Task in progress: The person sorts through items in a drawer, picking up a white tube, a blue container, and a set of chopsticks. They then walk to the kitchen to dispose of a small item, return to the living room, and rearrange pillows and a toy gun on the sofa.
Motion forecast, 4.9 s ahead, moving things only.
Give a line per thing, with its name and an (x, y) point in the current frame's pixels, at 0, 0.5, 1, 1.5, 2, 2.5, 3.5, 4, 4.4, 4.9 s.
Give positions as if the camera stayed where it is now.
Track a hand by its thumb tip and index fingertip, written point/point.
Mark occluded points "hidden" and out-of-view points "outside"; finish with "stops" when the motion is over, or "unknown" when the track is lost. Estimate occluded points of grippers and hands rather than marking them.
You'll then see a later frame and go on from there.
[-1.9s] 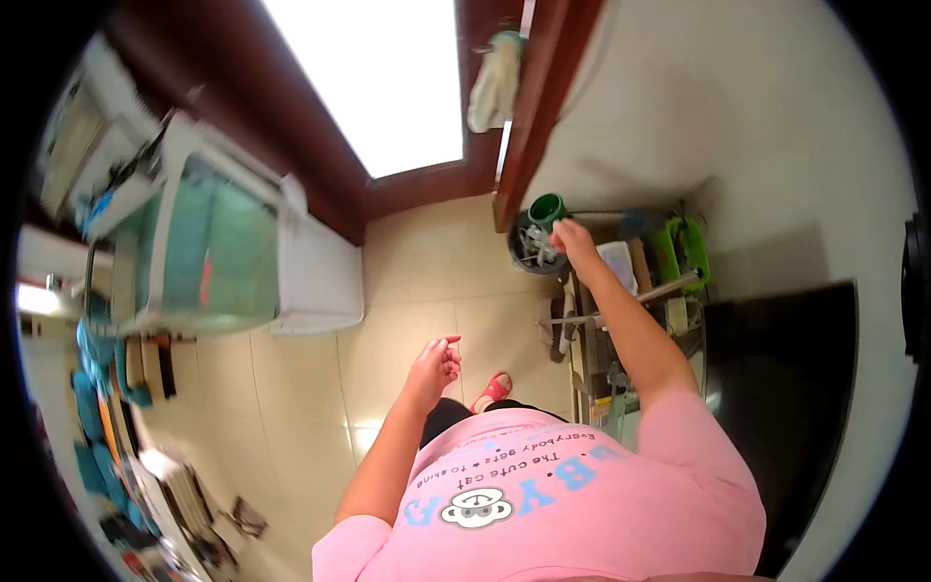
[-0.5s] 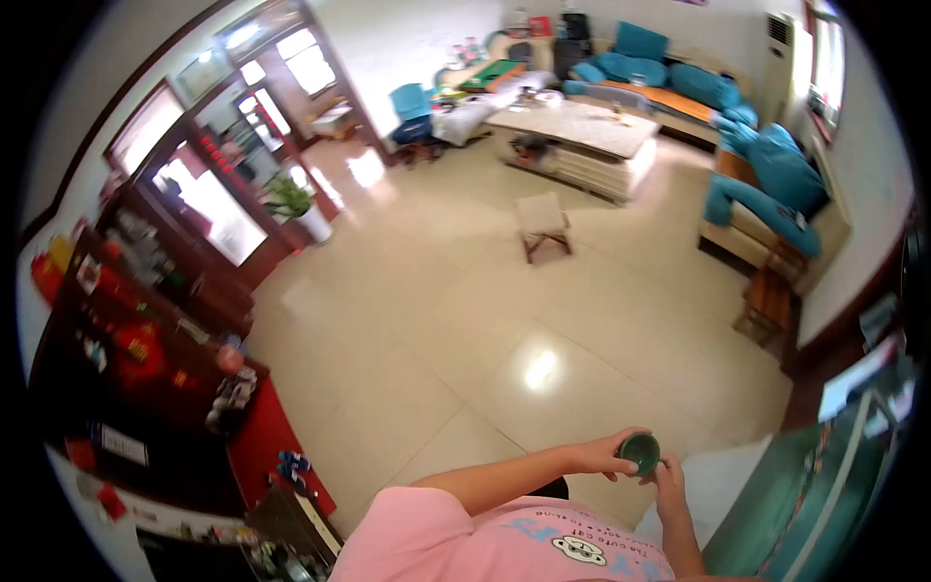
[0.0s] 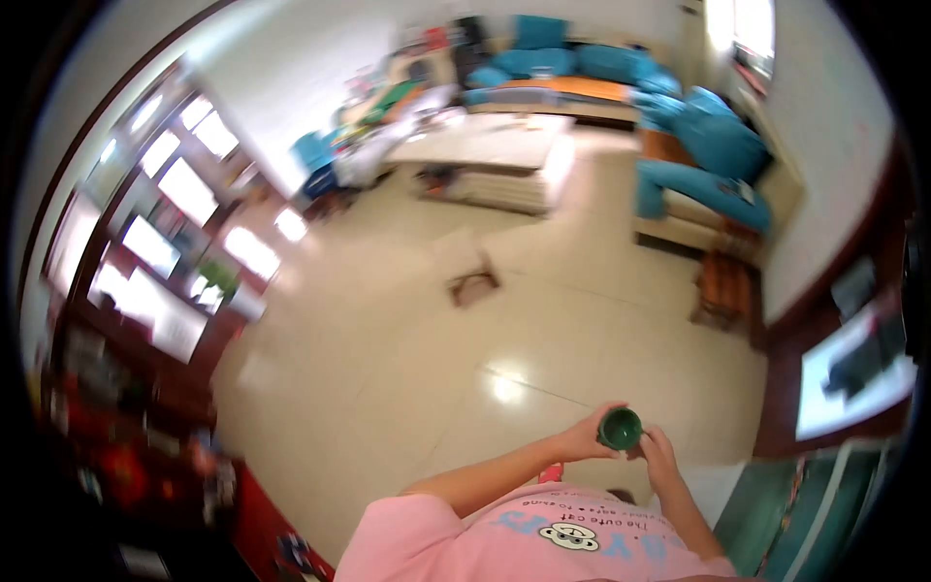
green mug: (620, 429) (764, 294) (799, 230) (809, 209) (806, 201) (829, 216) (907, 308) (904, 305) (908, 307) hidden
wooden door with glass panel: (851, 364) (851, 364) (851, 364) (851, 364) (892, 359) hidden hidden hidden hidden hidden
light blue cloth: (852, 288) (852, 288) (852, 288) (852, 288) (848, 289) (860, 294) (900, 359) (894, 380) (894, 391) (894, 398)
left hand: (614, 456)/(626, 404) (765, 312)/(766, 286) (797, 235)/(803, 225) (810, 215)/(812, 208) (808, 206)/(808, 200) (828, 222)/(832, 215) (907, 315)/(907, 305) (904, 312)/(905, 303) unknown
right hand: (644, 435)/(635, 439) (785, 309)/(778, 310) (828, 298)/(828, 299) (867, 265)/(873, 269) (868, 264)/(868, 276) (878, 272)/(877, 282) unknown

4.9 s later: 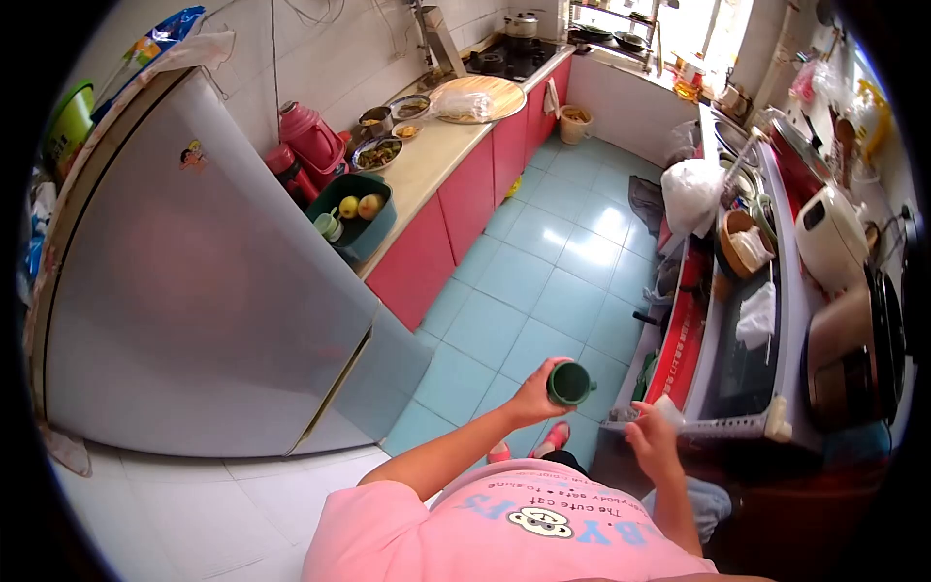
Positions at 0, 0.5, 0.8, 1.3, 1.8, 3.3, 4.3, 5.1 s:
green mug: (569, 384) (525, 248) (495, 194) (469, 166) (473, 153) (422, 258) hidden hidden
pink cabinet door: (413, 265) (413, 265) (413, 265) hidden hidden (410, 313) (422, 322) (440, 268)
left hand: (575, 410)/(570, 363) (537, 264)/(523, 235) (502, 220)/(479, 197) (446, 199)/(441, 187) (441, 194)/(439, 196) (455, 302)/(438, 317) (458, 288)/(441, 301) (425, 202)/(433, 218)
right hand: (631, 426)/(635, 411) (549, 237)/(548, 248) (512, 187)/(517, 199) (482, 158)/(488, 165) (480, 142)/(488, 146) (428, 250)/(434, 253) (475, 242)/(468, 245) (480, 167)/(475, 171)

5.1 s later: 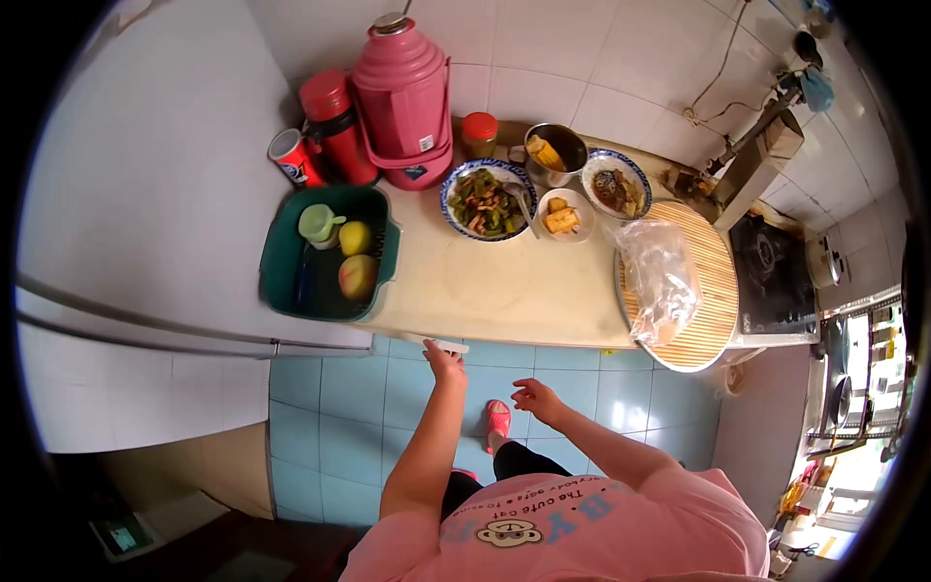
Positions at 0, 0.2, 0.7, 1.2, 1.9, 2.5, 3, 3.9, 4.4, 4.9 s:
pink cabinet door: (432, 342) (433, 336) (404, 340) stops
left hand: (426, 337)/(428, 347) (418, 328)/(439, 317) (438, 405)/(455, 399) (301, 562)/(295, 551) outside unknown
right hand: (515, 398)/(514, 385) (527, 402)/(525, 390) (419, 458)/(400, 438) (305, 572)/(289, 561) (304, 487)/(301, 479) (202, 539)/(203, 538) (180, 538)/(181, 536) (117, 476)/(118, 473) (84, 442)/(85, 439) (110, 500)/(111, 499)

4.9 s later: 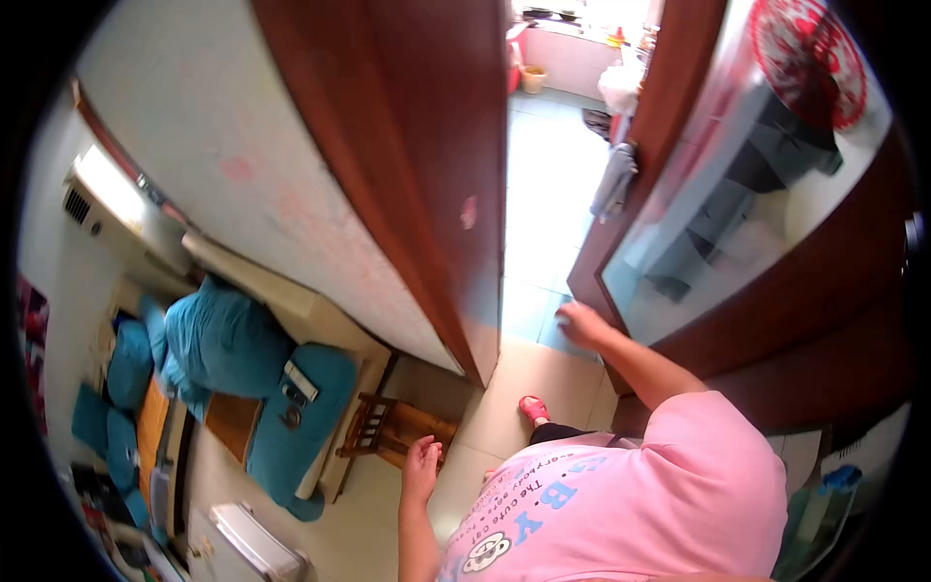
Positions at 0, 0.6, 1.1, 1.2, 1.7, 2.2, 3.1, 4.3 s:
wooden door with glass panel: (749, 182) (759, 136) (756, 124) (752, 116) (732, 109) (680, 199) (675, 281) (609, 463)
light blue cloth: (614, 182) (614, 177) (598, 192) (588, 199) (556, 208) (549, 289) (521, 314) (525, 312)
left hand: (434, 448)/(433, 438) (532, 344)/(524, 338) (585, 262)/(561, 238) (588, 244)/(560, 213) (582, 230)/(563, 211) (557, 270)/(540, 249) (519, 359)/(510, 343) outside
right hand: (562, 324)/(559, 315) (617, 161)/(622, 147) (599, 177)/(600, 168) (592, 184)/(592, 176) (562, 217)/(558, 208) (538, 269)/(533, 254) (523, 316)/(519, 300) outside

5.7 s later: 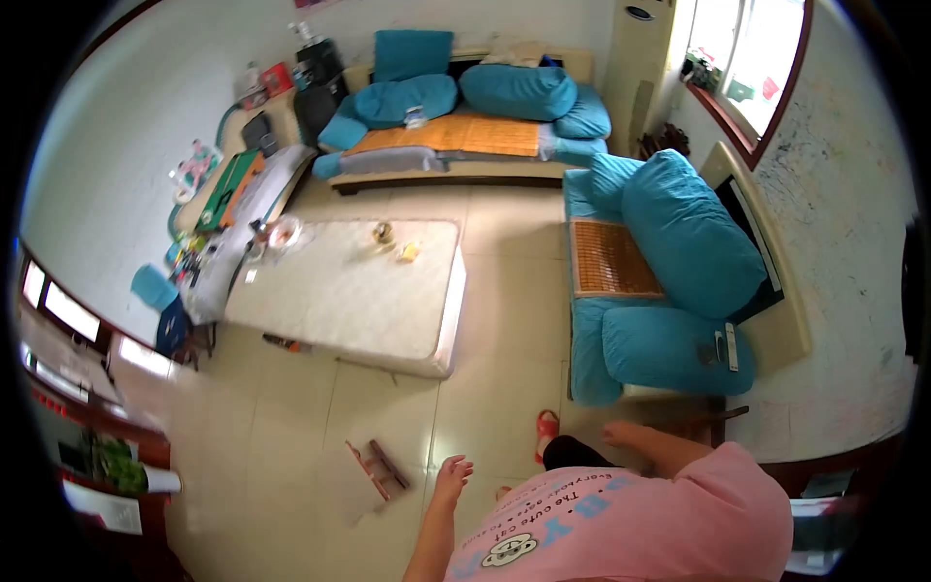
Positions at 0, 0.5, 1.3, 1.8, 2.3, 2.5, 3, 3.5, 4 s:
cream patterned pillow: (515, 54) (515, 54) (515, 54) (515, 54) (515, 54) (515, 54) (517, 53) (501, 69) (499, 89)
left hand: (463, 464)/(462, 458) (477, 271)/(477, 275) (481, 124)/(481, 127) (469, 91)/(469, 93) (482, 63)/(481, 65) (480, 70)/(479, 72) (489, 59)/(486, 61) (493, 64)/(484, 68) (514, 91)/(514, 95)
right hand: (604, 442)/(607, 440) (598, 288)/(599, 289) (592, 200)/(594, 207) (547, 85)/(550, 86) (546, 58)/(552, 57) (535, 48)/(543, 47) (522, 56)/(522, 56) (511, 62)/(509, 63) (526, 59)/(526, 59)

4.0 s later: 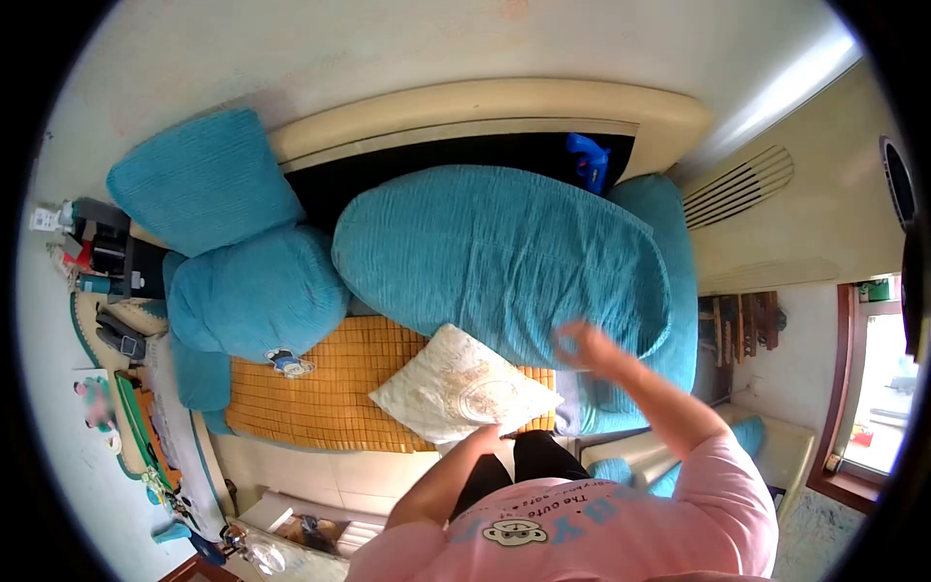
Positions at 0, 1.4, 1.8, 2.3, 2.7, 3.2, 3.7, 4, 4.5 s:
cream patterned pillow: (463, 387) hidden hidden hidden (447, 399) stops
long teal cushion: (498, 265) (452, 362) (445, 361) (468, 343) (471, 258) (465, 266) (454, 256) (469, 243) (463, 243)
blue and yellow toy gun: (589, 163) (512, 228) (511, 235) (520, 210) (718, 256) (641, 232) (650, 219) (646, 238) (687, 313)
left hand: (513, 443)/(510, 425) (401, 339)/(393, 321) (400, 343)/(393, 327) (398, 303)/(390, 283) (404, 321)/(368, 278) (340, 327)/(308, 325) (315, 306)/(306, 306) (337, 258)/(320, 258) (403, 408)/(383, 411)
right hand: (561, 352)/(557, 330) (521, 242)/(515, 219) (510, 230)/(504, 219) (525, 225)/(530, 201) (706, 303)/(718, 268) (631, 255)/(634, 239) (634, 246)/(635, 231) (635, 250)/(639, 244) (655, 333)/(661, 314)

